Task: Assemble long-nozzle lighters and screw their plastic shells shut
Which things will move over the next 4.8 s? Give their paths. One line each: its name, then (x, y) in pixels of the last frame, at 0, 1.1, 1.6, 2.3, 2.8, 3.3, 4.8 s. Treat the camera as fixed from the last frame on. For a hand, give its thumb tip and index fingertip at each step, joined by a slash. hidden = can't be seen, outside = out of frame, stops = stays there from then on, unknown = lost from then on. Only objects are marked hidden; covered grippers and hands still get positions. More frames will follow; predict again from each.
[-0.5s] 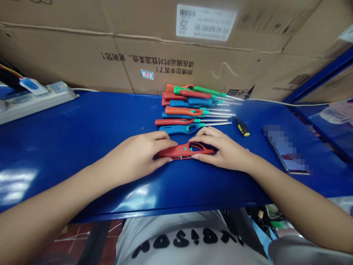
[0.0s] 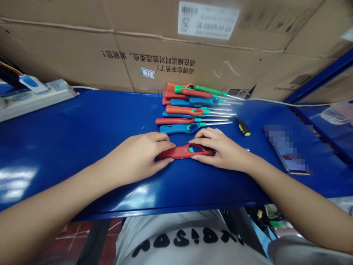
red plastic lighter shell half: (183, 151) (186, 148) (186, 143) (183, 151) (184, 147) (178, 140) (172, 157)
red long-nozzle lighter body: (185, 155) (190, 150) (190, 144) (187, 152) (188, 147) (183, 139) (178, 158)
left hand: (170, 159)/(172, 154) (179, 154)/(177, 149) (178, 148)/(177, 144) (187, 161)/(189, 150) (180, 155)/(184, 146) (174, 149)/(174, 144) (185, 155)/(173, 171)
right hand: (194, 158)/(189, 147) (198, 152)/(197, 149) (202, 147)/(205, 144) (200, 153)/(191, 149) (203, 147)/(196, 143) (216, 136)/(214, 127) (201, 155)/(193, 154)

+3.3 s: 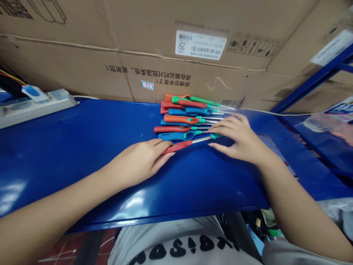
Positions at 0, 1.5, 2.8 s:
red plastic lighter shell half: (175, 147) (169, 164) (179, 155)
red long-nozzle lighter body: (179, 146) (175, 164) (185, 156)
left hand: (172, 156)/(172, 151) (182, 161)/(170, 178) (163, 159)/(166, 154)
right hand: (210, 144)/(208, 135) (196, 162)/(190, 160) (233, 132)/(234, 123)

